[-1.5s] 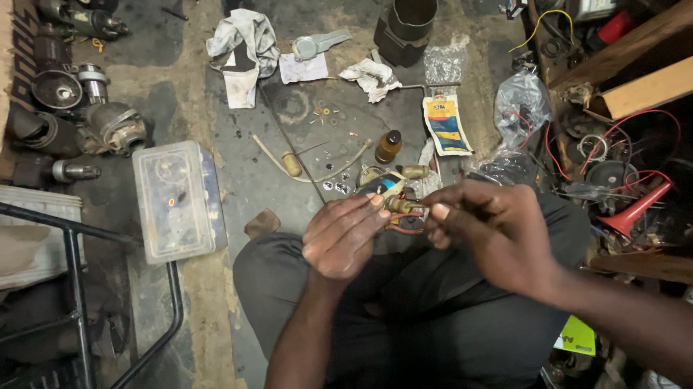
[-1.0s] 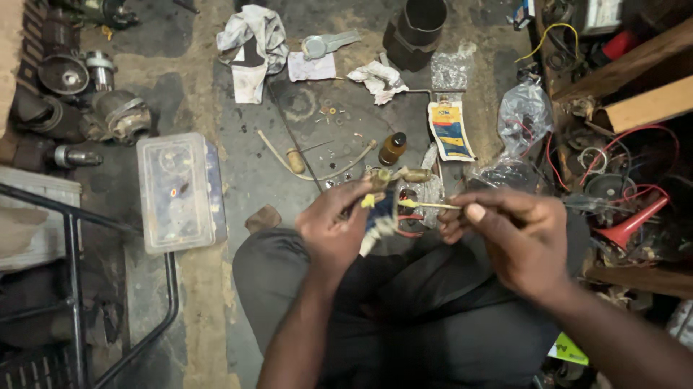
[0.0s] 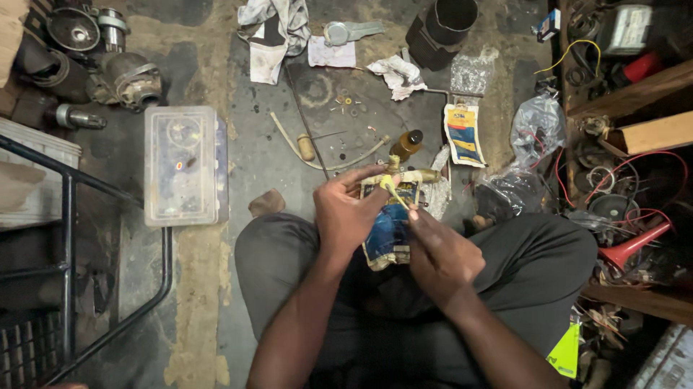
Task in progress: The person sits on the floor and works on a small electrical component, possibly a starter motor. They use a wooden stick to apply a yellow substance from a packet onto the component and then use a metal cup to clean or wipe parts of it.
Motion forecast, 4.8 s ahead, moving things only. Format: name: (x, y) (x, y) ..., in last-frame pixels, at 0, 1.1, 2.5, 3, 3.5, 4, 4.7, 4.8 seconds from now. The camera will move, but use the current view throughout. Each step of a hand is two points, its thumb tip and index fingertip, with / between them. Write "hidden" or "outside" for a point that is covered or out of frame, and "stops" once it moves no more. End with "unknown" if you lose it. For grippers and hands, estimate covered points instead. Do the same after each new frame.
worn blue grease packet: (388, 225) (390, 222) (385, 237) (388, 236) (372, 207) (368, 209) (440, 209) (453, 201)
thin applicator stick: (400, 199) (408, 202) (401, 198) (403, 198) (454, 185) (444, 172) hidden hidden
left hand: (394, 182)/(384, 168) (389, 175)/(386, 169) (398, 178)/(399, 178) (398, 179)/(400, 177) (347, 158)/(356, 163) (356, 166)/(357, 172) (367, 177)/(356, 149) (370, 177)/(346, 141)
right hand: (413, 223)/(413, 212) (419, 227)/(419, 211) (424, 216)/(412, 204) (419, 216)/(412, 202) (460, 207)/(465, 187) (439, 200)/(442, 202) (447, 191)/(442, 184) (458, 177)/(461, 178)

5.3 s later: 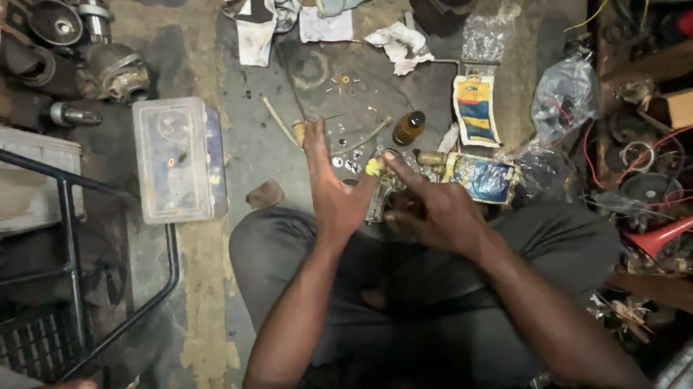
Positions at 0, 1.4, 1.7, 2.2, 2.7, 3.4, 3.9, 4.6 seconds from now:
left hand: (377, 166)/(317, 121) (377, 156)/(286, 130) (384, 162)/(286, 133) (382, 163)/(288, 137) (388, 174)/(301, 145) (388, 174)/(343, 178) (411, 191)/(393, 224) (417, 231)/(369, 253)
right hand: (391, 222)/(388, 159) (389, 247)/(373, 172) (420, 229)/(394, 156) (408, 239)/(383, 166) (449, 215)/(397, 165) (455, 218)/(401, 187) (463, 209)/(403, 190) (473, 220)/(413, 218)

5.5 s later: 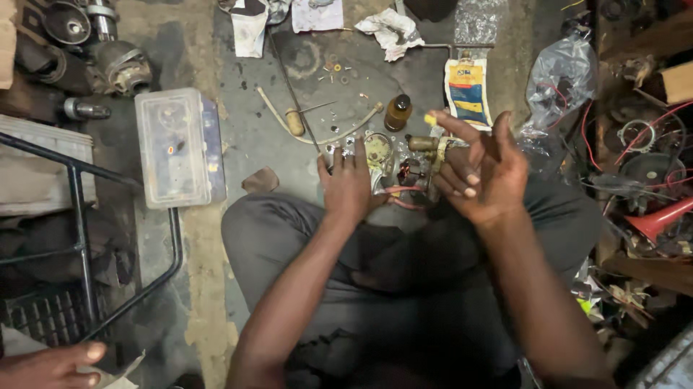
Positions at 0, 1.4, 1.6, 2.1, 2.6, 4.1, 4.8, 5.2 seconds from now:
metal cup-shaped motor housing: (339, 182) (339, 182) (339, 182) (339, 182) (339, 182) (343, 182) (327, 183) (318, 176)
dark crumpled rag: (330, 357) (330, 357) (330, 357) (324, 383) (328, 381) (330, 337) stops
left hand: (386, 199)/(355, 139) (344, 190)/(322, 136) (267, 164)/(240, 121) (350, 366)/(354, 360) outside/(364, 380) (340, 204)/(325, 172) (373, 201)/(317, 133) (358, 200)/(305, 128)
right hand: (512, 114)/(434, 120) (583, 118)/(516, 105) (586, 115)/(518, 107) (573, 119)/(510, 109) (573, 119)/(509, 110) (520, 123)/(447, 121) (395, 213)/(366, 175) (397, 214)/(388, 169)

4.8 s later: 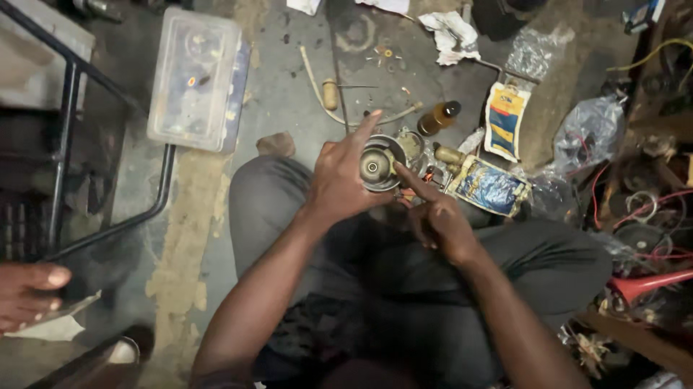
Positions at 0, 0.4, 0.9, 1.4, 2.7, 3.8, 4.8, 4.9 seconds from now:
metal cup-shaped motor housing: (378, 164) (373, 155) (374, 164) (384, 167) (387, 167) (405, 165) (390, 165) (390, 164)
left hand: (403, 196)/(374, 111) (385, 191)/(364, 102) (386, 194)/(364, 104) (394, 199)/(388, 121) (389, 192)/(380, 112) (378, 175)/(404, 129) (408, 190)/(373, 108) (407, 191)/(371, 108)
right hand: (437, 211)/(398, 169) (418, 214)/(418, 168) (464, 194)/(412, 160) (418, 230)/(419, 181) (422, 250)/(412, 174) (366, 237)/(377, 193) (421, 221)/(392, 170) (436, 220)/(398, 174)

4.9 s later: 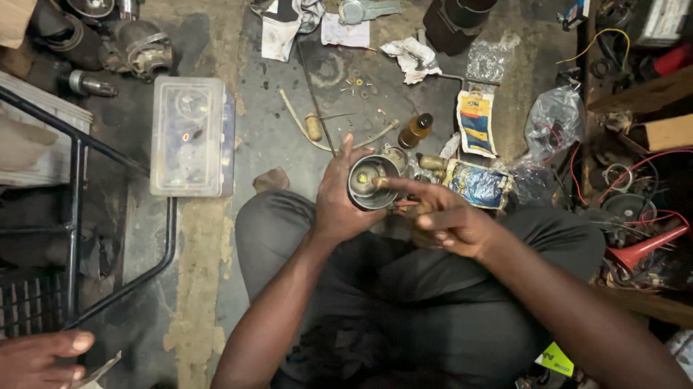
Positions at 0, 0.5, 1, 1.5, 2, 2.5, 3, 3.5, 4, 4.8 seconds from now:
left hand: (393, 204)/(346, 136) (389, 201)/(334, 130) (384, 202)/(340, 132) (381, 198)/(328, 131) (380, 195)/(321, 130) (382, 199)/(342, 136) (379, 202)/(377, 158) (373, 195)/(389, 167) (381, 203)/(359, 146) (376, 201)/(337, 130)
right hand: (421, 224)/(381, 189) (463, 243)/(402, 203) (386, 256)/(390, 182) (416, 243)/(404, 190) (406, 246)/(392, 200) (464, 200)/(390, 202) (403, 243)/(397, 190) (402, 252)/(388, 198) (428, 241)/(398, 188) (371, 225)/(356, 170)

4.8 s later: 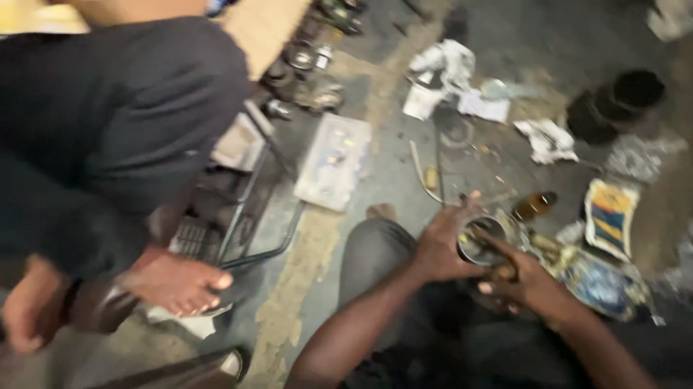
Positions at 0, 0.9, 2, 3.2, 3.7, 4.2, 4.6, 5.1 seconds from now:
metal cup-shaped motor housing: (481, 241) (494, 251) (495, 259) (495, 254) (500, 258) stops
left hand: (489, 269)/(473, 195) (501, 282)/(476, 199) (501, 269)/(501, 227) (505, 267)/(495, 224) (509, 276)/(500, 231) (497, 272)/(500, 232) (498, 275)/(500, 231) (512, 280)/(500, 231)
right hand: (478, 288)/(477, 236) (498, 291)/(496, 229) (480, 303)/(496, 241) (479, 305)/(483, 248) (471, 302)/(483, 249) (463, 309)/(482, 257) (465, 311)/(485, 260) (479, 307)/(486, 250)

